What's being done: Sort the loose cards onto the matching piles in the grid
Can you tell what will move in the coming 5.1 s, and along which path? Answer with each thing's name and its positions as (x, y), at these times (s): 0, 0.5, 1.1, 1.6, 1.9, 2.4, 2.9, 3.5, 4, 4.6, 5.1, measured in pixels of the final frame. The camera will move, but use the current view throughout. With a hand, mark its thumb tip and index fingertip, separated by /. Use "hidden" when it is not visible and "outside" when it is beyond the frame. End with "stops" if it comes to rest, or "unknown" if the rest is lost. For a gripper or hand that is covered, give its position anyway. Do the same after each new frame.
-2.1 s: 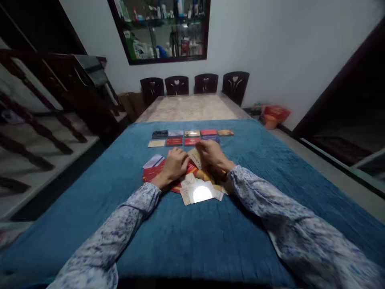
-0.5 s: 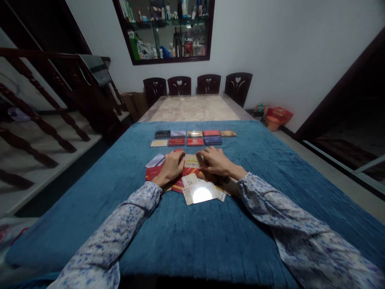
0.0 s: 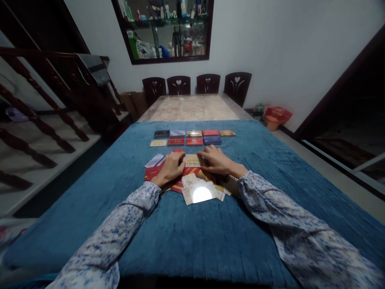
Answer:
beige card with gold lettering: (192, 161) (193, 160) (192, 160) (187, 157) (179, 156) (166, 151) (158, 146) (154, 141) stops
left hand: (183, 162)/(187, 157) (186, 166)/(189, 156) (185, 166)/(187, 157) (180, 165)/(182, 157) (173, 164)/(175, 156) (161, 160)/(164, 151) (154, 156)/(157, 147) (151, 150)/(154, 143) stops
right hand: (201, 167)/(197, 157) (201, 166)/(197, 155) (201, 167)/(196, 155) (196, 168)/(194, 155) (190, 165)/(188, 156) (178, 159)/(178, 153) (171, 155)/(171, 149) (166, 149)/(166, 145) stops

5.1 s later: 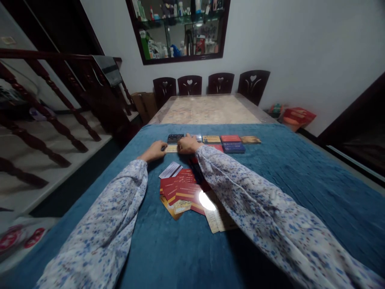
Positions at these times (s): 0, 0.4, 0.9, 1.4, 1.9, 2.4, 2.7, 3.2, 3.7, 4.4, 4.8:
beige card with gold lettering: (225, 220) (225, 220) (225, 220) (225, 220) (225, 220) (231, 214) (231, 211) (228, 208) (227, 204) (224, 190) (224, 183)
left hand: (165, 153)/(169, 149) (165, 150)/(167, 146) (177, 155)/(179, 157) (197, 171)/(199, 175) (215, 190)/(214, 193) (229, 233)/(219, 210) (220, 222)/(220, 205) (217, 214)/(216, 204) (217, 208)/(215, 201) (213, 187)/(211, 190) (208, 183)/(213, 183)
right hand: (181, 151)/(180, 150) (183, 150)/(181, 147) (194, 148)/(192, 149) (210, 157)/(208, 158) (227, 173)/(225, 175) (232, 203)/(230, 198) (233, 205)/(229, 200) (237, 220)/(227, 201) (236, 213)/(227, 201) (233, 189)/(231, 193) (233, 185)/(230, 182)

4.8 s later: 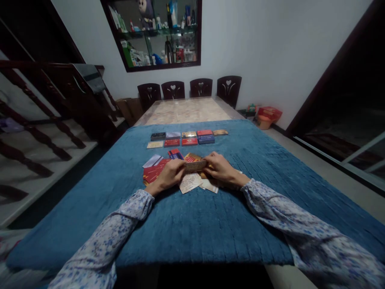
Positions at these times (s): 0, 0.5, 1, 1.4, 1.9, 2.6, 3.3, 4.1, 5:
beige card with gold lettering: (195, 166) (193, 164) (193, 164) (194, 165) (193, 160) (188, 156) (186, 162) stops
left hand: (184, 168)/(188, 168) (184, 166)/(190, 159) (184, 166)/(190, 158) (185, 166)/(189, 162) (185, 165)/(185, 163) (181, 161)/(181, 161) (177, 162)/(180, 159) (174, 166)/(177, 161) (177, 168)/(180, 156)
right hand: (204, 168)/(202, 167) (204, 168)/(198, 158) (202, 169)/(197, 158) (207, 166)/(196, 156) (202, 160)/(197, 157) (187, 150)/(187, 153) (188, 160)/(186, 160) (195, 165)/(188, 156) (195, 163)/(190, 157)

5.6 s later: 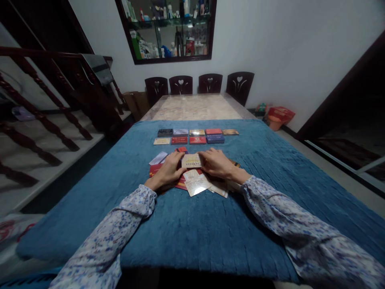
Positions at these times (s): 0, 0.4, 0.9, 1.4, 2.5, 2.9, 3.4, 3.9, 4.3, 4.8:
beige card with gold lettering: (191, 161) (190, 159) (182, 155) (169, 150) (159, 140) (160, 140) (160, 139) (160, 139) stops
left hand: (185, 167)/(188, 156) (183, 166)/(186, 157) (176, 163)/(180, 154) (165, 158)/(168, 148) (155, 147)/(159, 140) (156, 147)/(160, 140) (157, 147)/(160, 141) (156, 146)/(159, 143) (156, 145)/(158, 141) (164, 148)/(167, 144)
right hand: (203, 165)/(199, 160) (200, 165)/(199, 159) (193, 162)/(192, 155) (181, 158)/(181, 152) (170, 144)/(169, 143) (170, 144)/(169, 142) (171, 144)/(170, 142) (170, 144)/(169, 142) (173, 142)/(173, 141) (188, 146)/(187, 144)

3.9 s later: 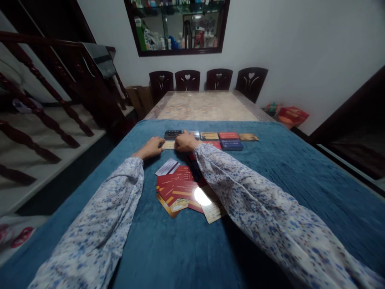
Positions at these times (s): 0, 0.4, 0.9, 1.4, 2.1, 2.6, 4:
left hand: (162, 149)/(165, 146) (162, 148)/(164, 143) (173, 153)/(176, 148) (190, 164)/(194, 159) (219, 181)/(223, 178) (241, 191)/(242, 190) (244, 186)/(236, 183)
right hand: (178, 147)/(177, 146) (182, 147)/(182, 144) (201, 153)/(198, 149) (215, 160)/(211, 155) (246, 170)/(241, 167) (257, 172)/(246, 168) (251, 181)/(243, 174)

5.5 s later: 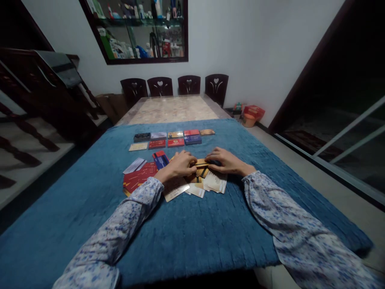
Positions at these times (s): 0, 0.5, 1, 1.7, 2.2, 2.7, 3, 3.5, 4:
gold card with black stripe: (202, 163) (201, 161) (199, 156) stops
left hand: (195, 168)/(196, 167) (193, 160)/(194, 164) (191, 156)/(193, 160) (188, 154)/(195, 150) (187, 155)/(193, 151) (187, 158)/(193, 153) (189, 158)/(193, 153) stops
right hand: (207, 166)/(203, 164) (207, 161)/(204, 162) (209, 155)/(203, 153) (210, 156)/(204, 152) (207, 155)/(203, 151) stops

